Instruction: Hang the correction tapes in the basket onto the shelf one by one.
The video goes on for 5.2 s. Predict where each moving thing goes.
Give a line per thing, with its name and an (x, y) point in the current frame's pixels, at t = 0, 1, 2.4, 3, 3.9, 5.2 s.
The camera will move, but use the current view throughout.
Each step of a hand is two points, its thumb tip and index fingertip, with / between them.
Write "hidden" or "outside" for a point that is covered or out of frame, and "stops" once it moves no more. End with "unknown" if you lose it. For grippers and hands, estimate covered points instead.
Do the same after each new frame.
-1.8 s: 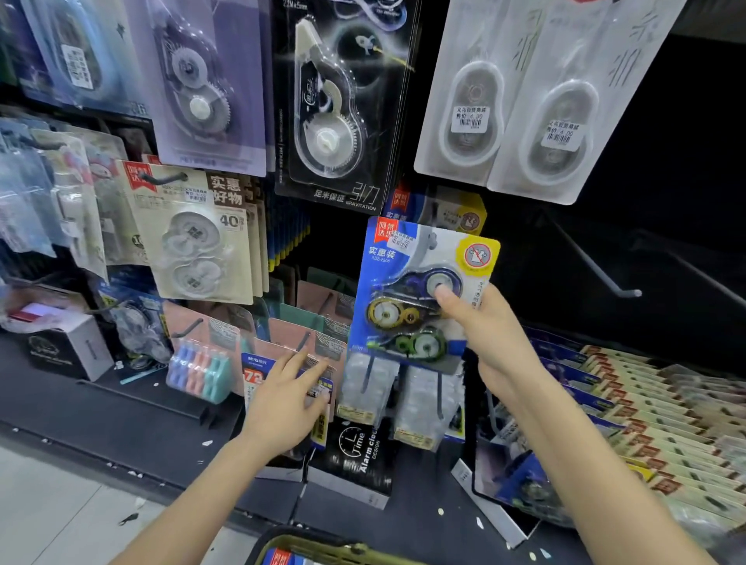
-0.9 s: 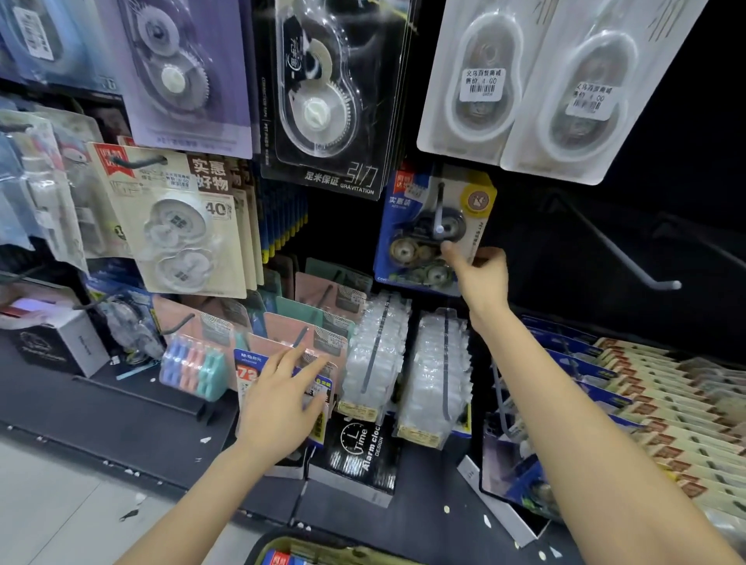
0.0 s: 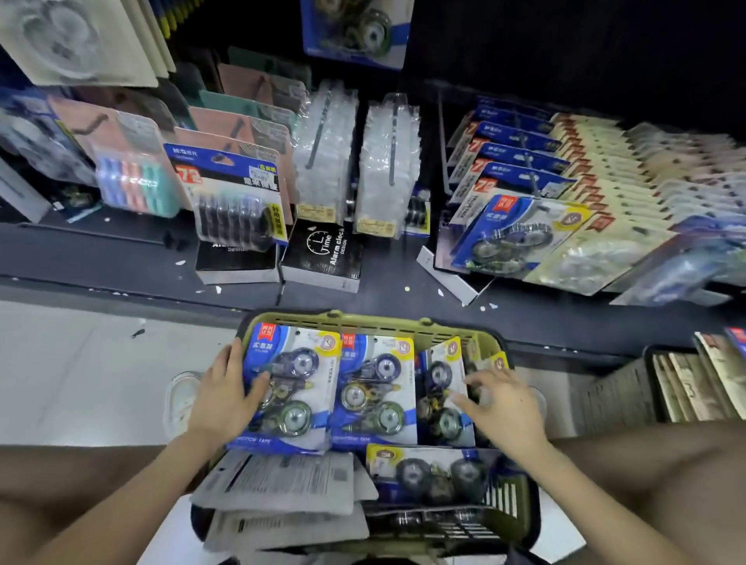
blue correction tape three-pack: (288, 388) (288, 388) (309, 402) (362, 141) (368, 22) outside
blue correction tape three-pack: (445, 394) (421, 357) (195, 279) (168, 124) (166, 36) (206, 87)
blue correction tape three-pack: hidden (355, 351) (171, 266) (155, 45) outside (191, 53)
left hand: (263, 374)/(235, 341) (348, 337)/(348, 330) (200, 283)/(153, 264) (171, 127)/(97, 78) (185, 33)/outside (211, 75)/(155, 34)
right hand: (450, 389)/(467, 387) (435, 331)/(427, 336) (321, 360)/(323, 375) (416, 68)/(391, 79) outside outside

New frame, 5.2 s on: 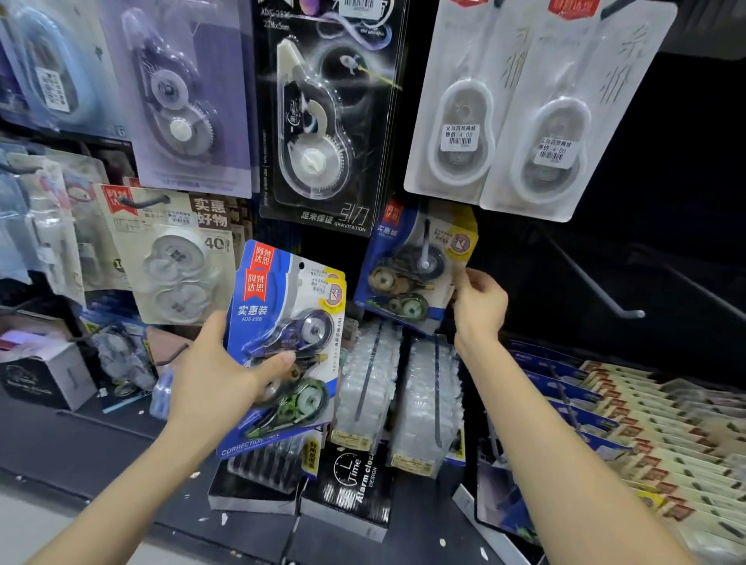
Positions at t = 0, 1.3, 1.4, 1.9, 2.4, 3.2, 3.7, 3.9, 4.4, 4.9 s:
blue correction tape three-pack: (416, 263) (427, 242) (427, 242) (427, 242) hidden hidden hidden hidden hidden hidden
blue correction tape three-pack: (286, 355) (440, 363) (441, 353) (424, 317) (420, 268) (429, 231) (429, 231) hidden hidden hidden
blue correction tape three-pack: (283, 338) (286, 361) (286, 361) (278, 354) (292, 357) (431, 348) (419, 311) (421, 279) (413, 294) (413, 294)
left hand: (294, 352)/(261, 327) (242, 328)/(253, 339) (241, 331)/(252, 345) (234, 321)/(244, 346) (247, 327)/(255, 348) (306, 377)/(295, 378) (307, 403)/(291, 411) (308, 406)/(292, 413) (306, 405)/(295, 403) outside/(252, 553)
right hand: (458, 261)/(453, 271) (466, 350)/(492, 308) (464, 338)/(490, 294) (447, 301)/(470, 265) (443, 271)/(491, 253) (460, 329)/(472, 293) (445, 303)/(457, 270) (441, 279)/(470, 247) (452, 301)/(484, 285) outside

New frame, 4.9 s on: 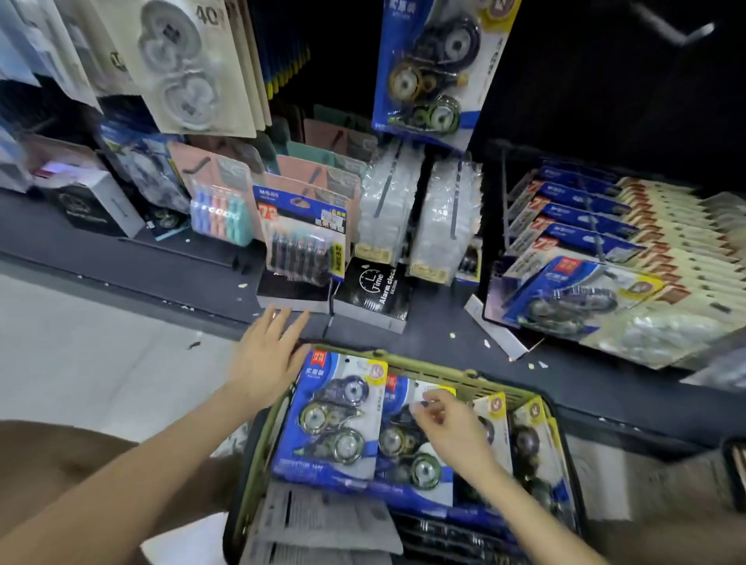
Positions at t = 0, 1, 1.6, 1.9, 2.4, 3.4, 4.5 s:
blue correction tape three-pack: (332, 417) (296, 378) (266, 359) (275, 356) (308, 392) (237, 194) (236, 80)
blue correction tape three-pack: hidden (331, 447) (345, 493) (420, 425) (400, 401) (462, 156) (437, 74)
blue correction tape three-pack: hidden hidden hidden (361, 434) (340, 399) (294, 233) (294, 142)
left hand: (310, 334)/(296, 330) (284, 367)/(274, 344) (254, 341)/(242, 331) (266, 339)/(253, 328) (331, 363)/(329, 347) (260, 198)/(242, 160) (261, 93)/(235, 49)
right hand: (411, 403)/(419, 399) (341, 512)/(347, 466) (367, 478)/(356, 465) (453, 416)/(433, 391) (426, 396)/(404, 368) (520, 125)/(499, 116) (474, 71)/(455, 91)

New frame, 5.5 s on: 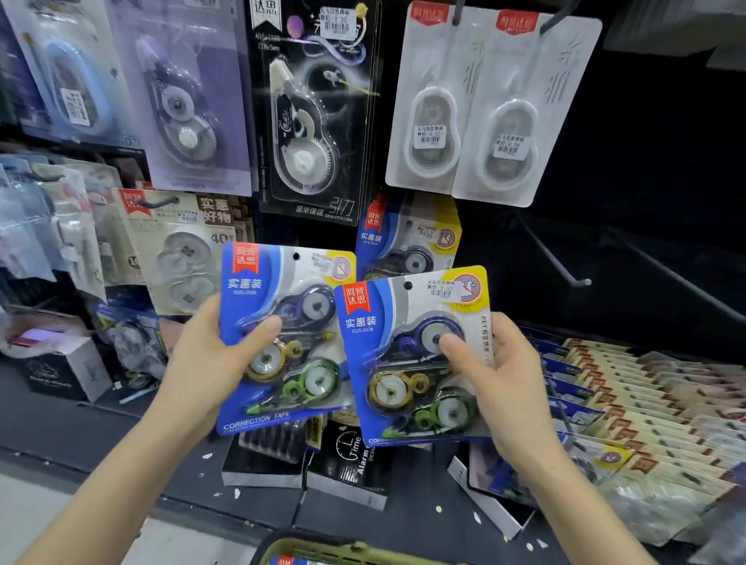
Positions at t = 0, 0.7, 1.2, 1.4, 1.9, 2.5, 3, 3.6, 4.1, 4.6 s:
blue correction tape three-pack: (287, 338) (270, 332) (263, 326) (291, 341) (412, 329) (409, 291) (402, 280) stops
blue correction tape three-pack: (417, 356) (409, 326) (402, 274) (407, 268) (407, 268) hidden hidden hidden hidden hidden
left hand: (281, 318)/(273, 295) (263, 308)/(253, 288) (267, 304)/(250, 286) (276, 324)/(271, 294) (306, 362)/(298, 347) (305, 381)/(290, 385) (283, 397)/(279, 364) outside outside outside
right hand: (442, 335)/(444, 317) (429, 292)/(438, 283) (422, 265)/(449, 268) (405, 300)/(423, 297) (428, 313)/(439, 297) (420, 283)/(438, 268) (439, 300)/(472, 288) outside outside outside

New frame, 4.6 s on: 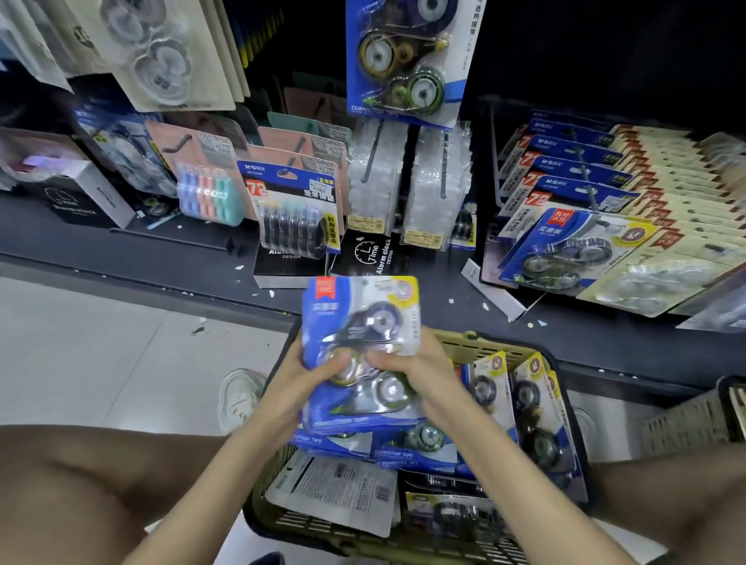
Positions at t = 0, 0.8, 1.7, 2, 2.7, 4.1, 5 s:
blue correction tape three-pack: (361, 350) (240, 309) (236, 3) outside outside outside outside
blue correction tape three-pack: (359, 363) (238, 317) (251, 73) (233, 37) (203, 52) (250, 104) (289, 90)
blue correction tape three-pack: hidden (365, 362) (435, 55) (440, 43) (412, 25) outside hidden
left hand: (350, 351)/(336, 334) (253, 318)/(218, 314) (266, 93)/(205, 41) (258, 59)/(189, 10) (233, 50)/outside (230, 76)/(204, 54) (257, 66)/(237, 21)
right hand: (365, 363)/(377, 330) (373, 351)/(385, 337) (457, 2)/outside outside (434, 17)/outside (434, 14)/outside (381, 49)/(413, 17)

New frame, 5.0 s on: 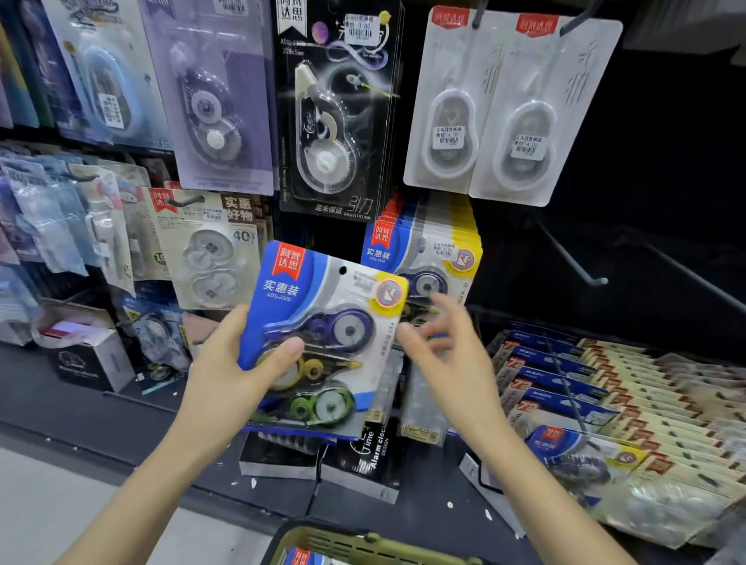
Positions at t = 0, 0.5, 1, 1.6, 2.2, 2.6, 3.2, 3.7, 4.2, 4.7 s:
blue correction tape three-pack: (323, 340) (404, 345) (424, 324) (414, 294) stops
blue correction tape three-pack: hidden hidden hidden hidden outside outside outside outside (394, 556) (347, 458)
blue correction tape three-pack: hidden hidden hidden hidden outside outside outside outside outside (556, 546)
left hand: (306, 342)/(297, 309) (327, 346)/(336, 343) (319, 371)/(307, 371) (318, 387)/(303, 373) (286, 544)/(268, 548) outside/(255, 564) outside outside/(398, 547) (397, 550)/(373, 509) (350, 461)/(322, 428)
right hand: (398, 325)/(420, 293) (427, 323)/(436, 299) (446, 286)/(457, 271) (435, 286)/(458, 293) (489, 557)/(504, 548) outside outside outside/(456, 547) outside (565, 515)/(580, 501)

